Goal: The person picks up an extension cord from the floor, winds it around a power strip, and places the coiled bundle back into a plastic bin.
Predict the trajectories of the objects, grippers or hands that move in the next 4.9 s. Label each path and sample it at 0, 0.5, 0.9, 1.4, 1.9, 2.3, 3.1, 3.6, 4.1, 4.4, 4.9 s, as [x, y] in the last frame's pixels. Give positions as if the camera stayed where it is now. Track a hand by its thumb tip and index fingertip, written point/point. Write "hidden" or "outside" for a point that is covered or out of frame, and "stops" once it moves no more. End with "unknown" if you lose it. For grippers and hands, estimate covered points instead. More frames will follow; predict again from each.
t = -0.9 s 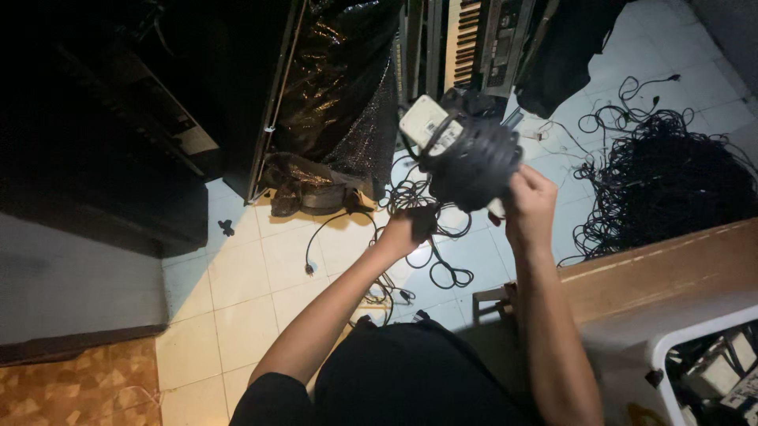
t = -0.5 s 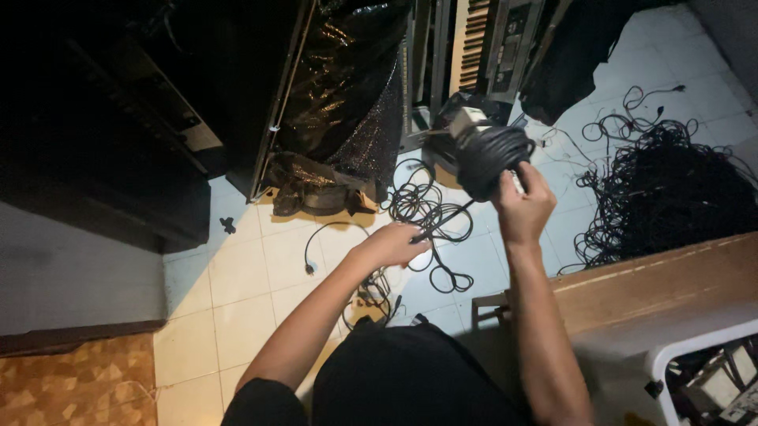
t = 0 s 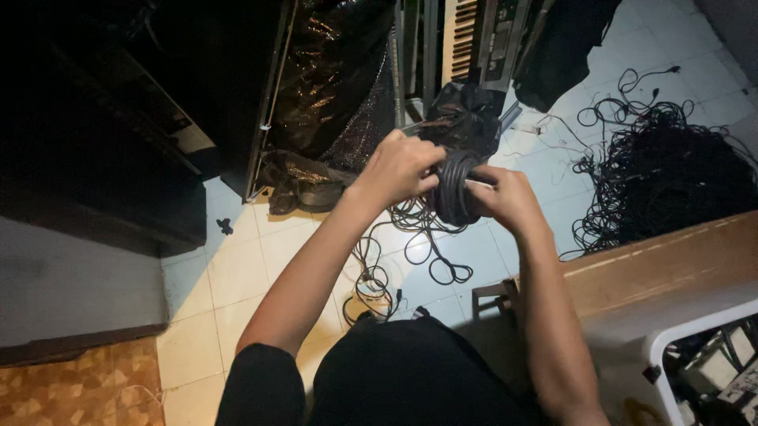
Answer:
white power strip with coiled black cord: [457, 187] [446, 225] [450, 200] [467, 127] [462, 145] [453, 183] [462, 185] [469, 114] [469, 119] [458, 151] [462, 178]
left hand: [435, 180]/[436, 161] [445, 178]/[447, 166] [432, 170]/[436, 162] [436, 190]/[430, 191] [425, 187]/[427, 176] [436, 163]/[431, 147] [439, 140]/[433, 139] [431, 150]/[418, 150] [443, 193]/[440, 184] [439, 190]/[436, 184] [449, 177]/[456, 157]
right hand: [470, 185]/[474, 173] [476, 205]/[461, 199] [488, 179]/[471, 172] [497, 139]/[486, 136] [473, 145]/[479, 138] [471, 169]/[466, 167] [493, 162]/[474, 151] [507, 122]/[493, 119] [484, 116]/[491, 109] [468, 143]/[471, 131] [487, 164]/[476, 165]

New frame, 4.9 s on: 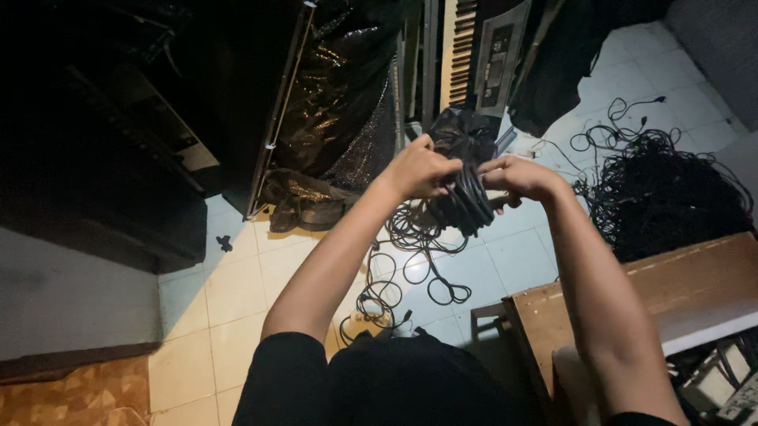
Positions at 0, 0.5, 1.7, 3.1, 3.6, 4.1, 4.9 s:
white power strip with coiled black cord: [462, 195] [461, 233] [479, 131] [451, 190] [502, 95] [473, 158] [438, 218]
left hand: [449, 194]/[456, 175] [445, 166]/[451, 155] [439, 205]/[441, 197] [414, 155]/[416, 154] [418, 192]/[419, 187] [430, 174]/[429, 165] [431, 164]/[439, 156]
right hand: [486, 182]/[475, 183] [479, 210]/[464, 215] [497, 141]/[494, 131] [492, 179]/[473, 175] [531, 115]/[523, 109] [494, 155]/[491, 151] [474, 203]/[451, 197]

